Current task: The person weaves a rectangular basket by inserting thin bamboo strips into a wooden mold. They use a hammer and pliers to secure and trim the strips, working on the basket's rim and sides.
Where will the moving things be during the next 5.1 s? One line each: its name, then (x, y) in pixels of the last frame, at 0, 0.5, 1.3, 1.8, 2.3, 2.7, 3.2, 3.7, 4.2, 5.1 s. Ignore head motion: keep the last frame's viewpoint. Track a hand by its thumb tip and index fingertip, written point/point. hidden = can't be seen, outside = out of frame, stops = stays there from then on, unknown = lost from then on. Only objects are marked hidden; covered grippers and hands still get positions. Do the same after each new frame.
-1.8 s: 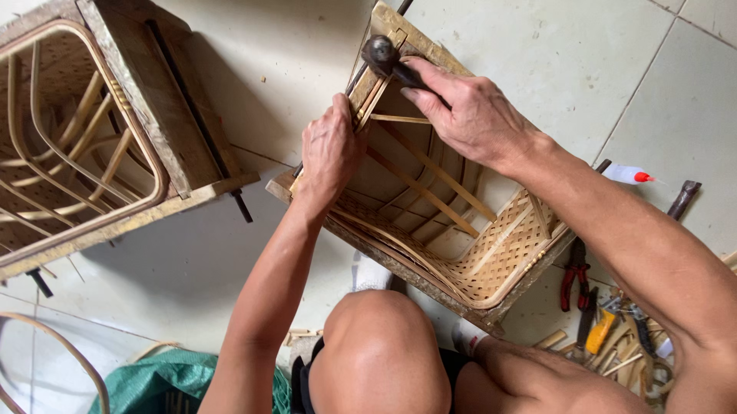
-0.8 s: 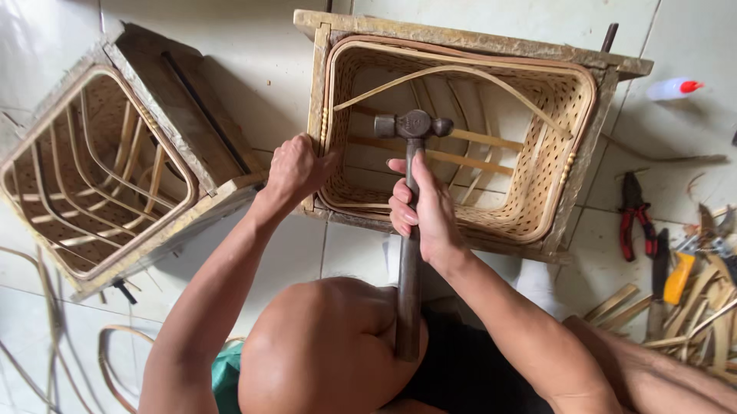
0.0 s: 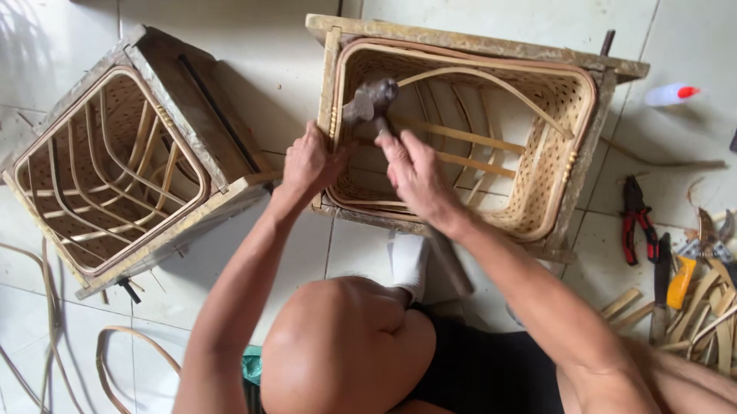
woven basket in wooden mold: (463, 138) (459, 125) (435, 126) (443, 120) (444, 117) (440, 124) (437, 125) (422, 139) (436, 128) (429, 130)
ball-peen hammer: (403, 167) (360, 83) (414, 199) (675, 153) (666, 76) (695, 162) (593, 263) (576, 260) stops
red-handled pliers: (637, 220) (637, 220) (637, 220) (637, 220) (637, 220) (637, 220) (637, 220) (637, 220) (638, 224) (617, 143)
left hand: (352, 140)/(319, 134) (352, 118)/(324, 115) (339, 125)/(315, 132) (440, 234)/(445, 186) (439, 228)/(443, 195) (438, 231)/(440, 197) (443, 231)/(442, 197) (444, 150)/(448, 139) (553, 83)/(530, 46) (512, 70)/(488, 30)
right hand: (386, 138)/(376, 148) (374, 98)/(365, 82) (406, 209)/(390, 180) (627, 152)/(621, 151) (623, 74)/(609, 91) (639, 151)/(630, 155) (544, 354)/(548, 351) (597, 225)/(632, 209) (632, 233)/(632, 242) (592, 183)/(578, 151)

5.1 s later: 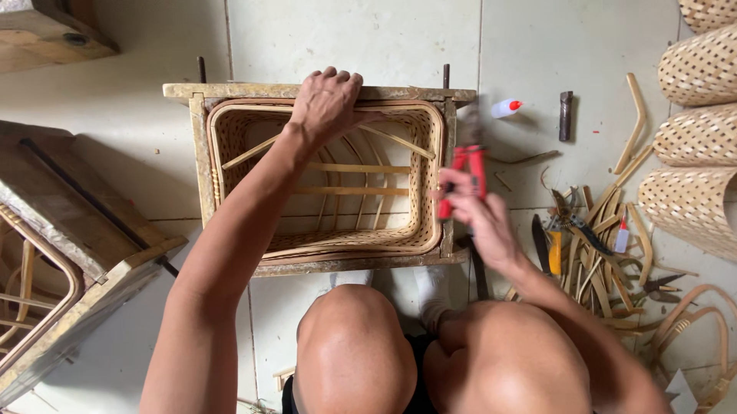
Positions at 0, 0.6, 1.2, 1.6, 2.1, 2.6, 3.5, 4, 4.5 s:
woven basket in wooden mold: (322, 178) (332, 178) (338, 175) (340, 169) (335, 170) (315, 173) (313, 177) stops
ball-peen hammer: (478, 267) (478, 267) (478, 267) (478, 267) (478, 267) (478, 267) (478, 267) (471, 255) (494, 174)
red-handled pliers: (466, 167) (500, 188) stops
left hand: (378, 117)/(350, 86) (370, 117)/(342, 83) (338, 117)/(328, 66) (328, 111)/(320, 78) (344, 110)/(315, 77) (388, 121)/(346, 82) (405, 115)/(367, 83) stops
right hand: (460, 200)/(444, 176) (491, 208)/(500, 197) (372, 94)/(357, 105) (371, 95)/(359, 109) (371, 90)/(358, 107) (484, 207)/(500, 192) (483, 217)/(501, 214) (462, 265)/(477, 258) (477, 159)/(468, 151)

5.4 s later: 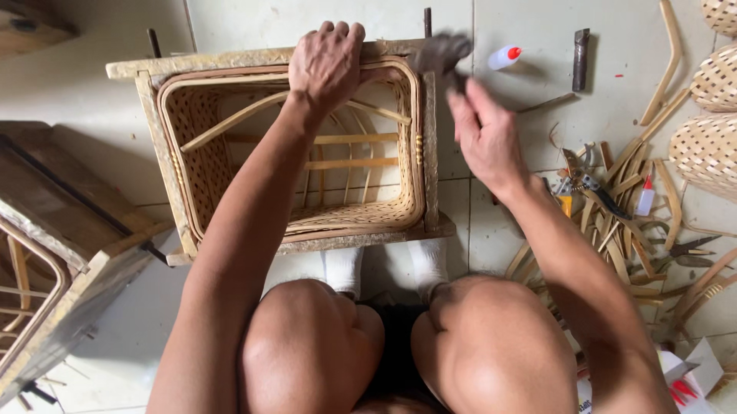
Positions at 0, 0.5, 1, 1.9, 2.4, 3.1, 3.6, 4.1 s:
woven basket in wooden mold: (291, 153) (288, 140) (290, 151) (287, 158) (310, 152) (288, 155) (293, 152) (291, 150)
ball-peen hammer: (463, 103) (465, 127) (488, 195) (470, 238) stops
red-handled pliers: (508, 156) (508, 156) (508, 156) (498, 161) (452, 151) (380, 133) (378, 150) (406, 157)
left hand: (390, 79)/(349, 47) (390, 74)/(351, 37) (386, 80)/(342, 49) (377, 69)/(356, 40) (376, 56)/(371, 40) (375, 60)/(363, 43) (382, 61)/(362, 42) (387, 78)/(360, 37)
right hand: (457, 100)/(447, 97) (455, 128)/(459, 113) (482, 197)/(489, 178) (487, 175)/(516, 166) (465, 182)/(442, 163) (388, 140)/(378, 145) (381, 155)/(367, 145) (413, 163)/(393, 158)

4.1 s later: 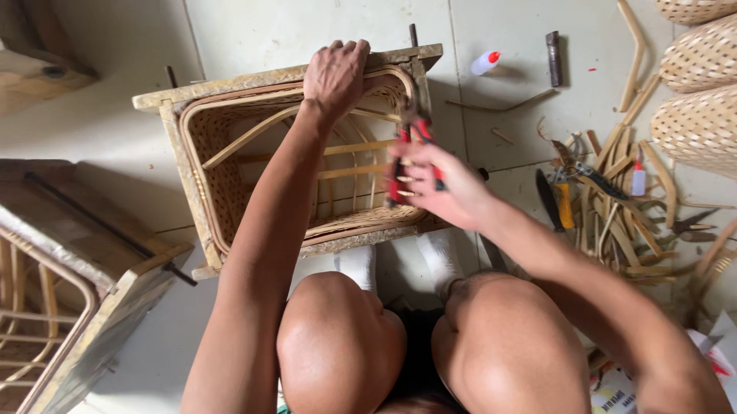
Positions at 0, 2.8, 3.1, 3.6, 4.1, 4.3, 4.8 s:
woven basket in wooden mold: (302, 159) (300, 143) (281, 159) (301, 166) (299, 154) stops
red-handled pliers: (412, 149) (496, 203) stops
curved bamboo strip: hidden hidden hidden (407, 162) (284, 110) (285, 109) (300, 169)
left hand: (387, 84)/(359, 49) (215, 188)/(201, 187) (207, 213)/(194, 224) (209, 211)/(187, 205) (215, 207)/(186, 200) (214, 205)/(184, 198) (207, 206)/(172, 194)
right hand: (419, 155)/(399, 154) (590, 246)/(590, 249) outside (244, 111)/(271, 124) (188, 160)/(168, 151) (195, 166)/(174, 159) (207, 197)/(198, 193)

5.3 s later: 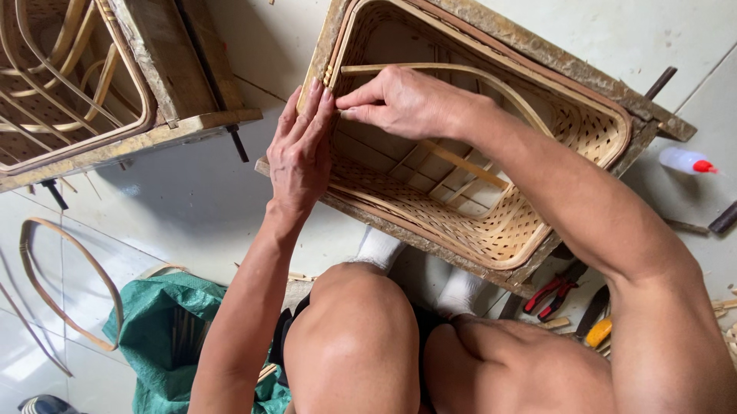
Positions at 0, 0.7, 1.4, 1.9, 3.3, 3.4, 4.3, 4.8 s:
woven basket in wooden mold: (466, 132) (397, 109) (400, 108) (459, 139) (483, 139) (484, 137) (482, 144) (466, 136)
curved bamboo strip: (432, 146) (500, 132) stops
curved bamboo strip: hidden hidden hidden outside (428, 156) (428, 156) (488, 154) (475, 153)
left hand: (321, 127)/(331, 93) (303, 122)/(291, 114) (297, 137)/(286, 130) (333, 148)/(312, 122) (335, 146)/(341, 124) (336, 146)/(342, 124) (489, 226)/(492, 218) (566, 242)/(548, 232)
right hand: (349, 118)/(338, 107) outside (629, 320)/(642, 313) outside (369, 152)/(358, 133) (370, 152)/(358, 134) (717, 227)/outside (528, 287)/(548, 283)

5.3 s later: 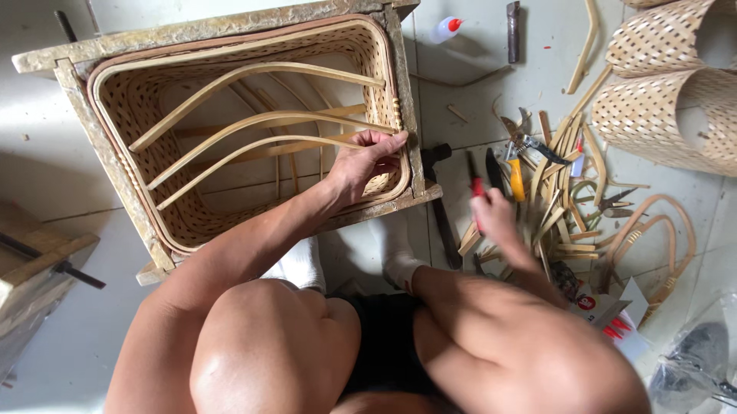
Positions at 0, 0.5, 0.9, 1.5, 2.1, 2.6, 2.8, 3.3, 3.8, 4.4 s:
woven basket in wooden mold: (248, 132) (244, 124) (237, 123) (235, 125) (240, 125) (250, 118) (252, 122) (239, 125) stops
ball-peen hammer: (440, 207) (440, 207) (440, 207) (440, 207) (440, 207) (440, 207) (440, 207) (449, 194) (431, 135) (422, 114)
red-handled pliers: (476, 184) (453, 221) (366, 226) (366, 223) (413, 198) (510, 157) (471, 169) (455, 169) stops
left hand: (400, 137)/(390, 148) (398, 132)/(389, 139) (400, 136)/(389, 140) (397, 134)/(385, 141) (296, 83)/(279, 48) (314, 39)/outside (317, 37)/outside (326, 34)/outside (319, 27)/outside (318, 30)/outside
right hand: (475, 203)/(481, 199) (454, 257)/(427, 240) (363, 243)/(356, 210) (370, 241)/(361, 219) (401, 239)/(393, 233) (503, 179)/(521, 184) (464, 192)/(479, 179) (442, 196)/(448, 194) (434, 153)/(429, 157) (422, 110)/(407, 107)

